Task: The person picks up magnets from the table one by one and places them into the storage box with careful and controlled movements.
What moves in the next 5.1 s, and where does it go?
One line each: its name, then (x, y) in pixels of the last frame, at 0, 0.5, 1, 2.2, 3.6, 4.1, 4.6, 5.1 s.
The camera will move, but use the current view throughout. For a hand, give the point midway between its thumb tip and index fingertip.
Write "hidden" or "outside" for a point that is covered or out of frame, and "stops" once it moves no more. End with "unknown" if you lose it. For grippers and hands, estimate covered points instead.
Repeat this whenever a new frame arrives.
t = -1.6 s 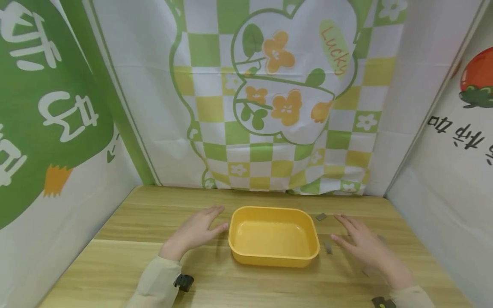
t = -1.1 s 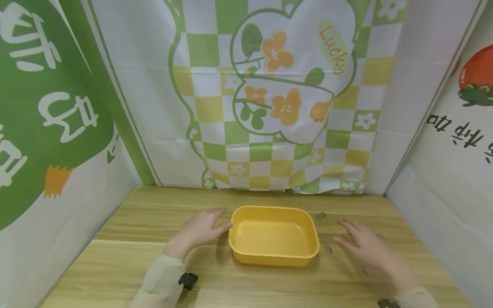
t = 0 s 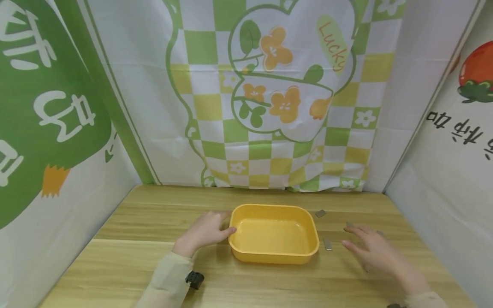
right hand: (335, 232) (343, 236) (350, 239) (374, 248) (389, 257) (392, 256) (394, 260) (392, 261)

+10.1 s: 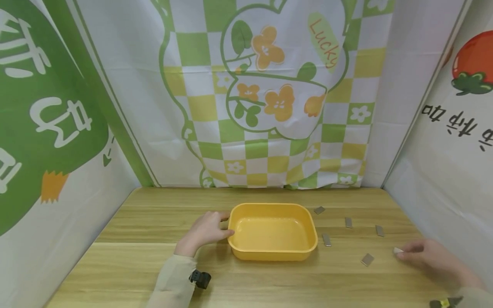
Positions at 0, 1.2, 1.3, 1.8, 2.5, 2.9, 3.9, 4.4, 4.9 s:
small silver rectangular magnet: (398, 251) (385, 243) (384, 242) (373, 236) (360, 230) (354, 226) (339, 220) (332, 217) (327, 216)
right hand: (388, 252) (376, 244) (375, 242) (365, 237) (351, 230) (345, 227) (332, 220) (325, 218) (320, 216)

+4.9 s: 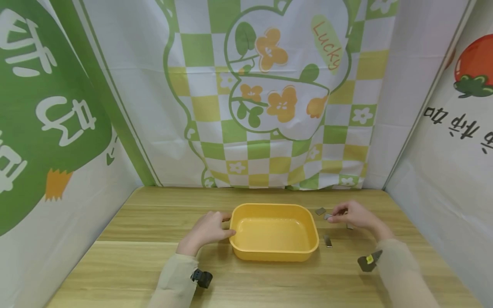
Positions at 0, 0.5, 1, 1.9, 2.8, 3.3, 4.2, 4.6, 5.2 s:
small silver rectangular magnet: (328, 217) (323, 214) (315, 210) (305, 205) (293, 205) (284, 205) (272, 210) (270, 212) (268, 218)
right hand: (321, 217) (315, 214) (308, 210) (299, 206) (287, 205) (279, 205) (266, 210) (264, 212) (264, 217)

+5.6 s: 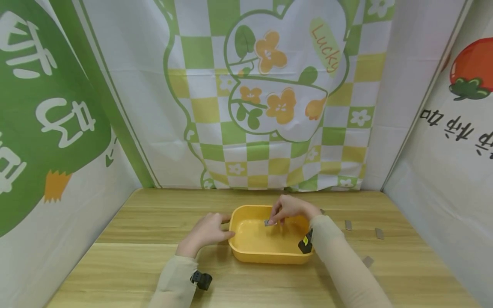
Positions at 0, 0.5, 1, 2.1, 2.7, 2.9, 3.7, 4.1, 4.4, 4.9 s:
small silver rectangular magnet: (268, 222) (269, 229) (274, 240) stops
right hand: (264, 221) (265, 225) (265, 225) (270, 213) (280, 207) (282, 206) (295, 206) (305, 208) (311, 211) (321, 215)

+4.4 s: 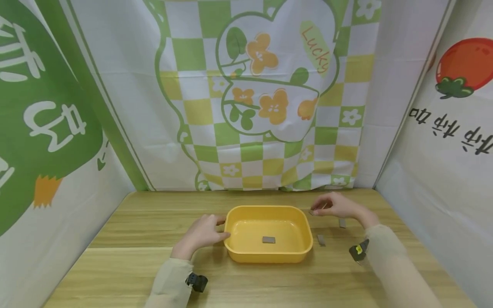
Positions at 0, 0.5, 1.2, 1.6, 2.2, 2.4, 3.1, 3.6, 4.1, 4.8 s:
right hand: (305, 210) (315, 214) (325, 220) (332, 225) (339, 232) (341, 235) (349, 243) (353, 248) (353, 251) (353, 253)

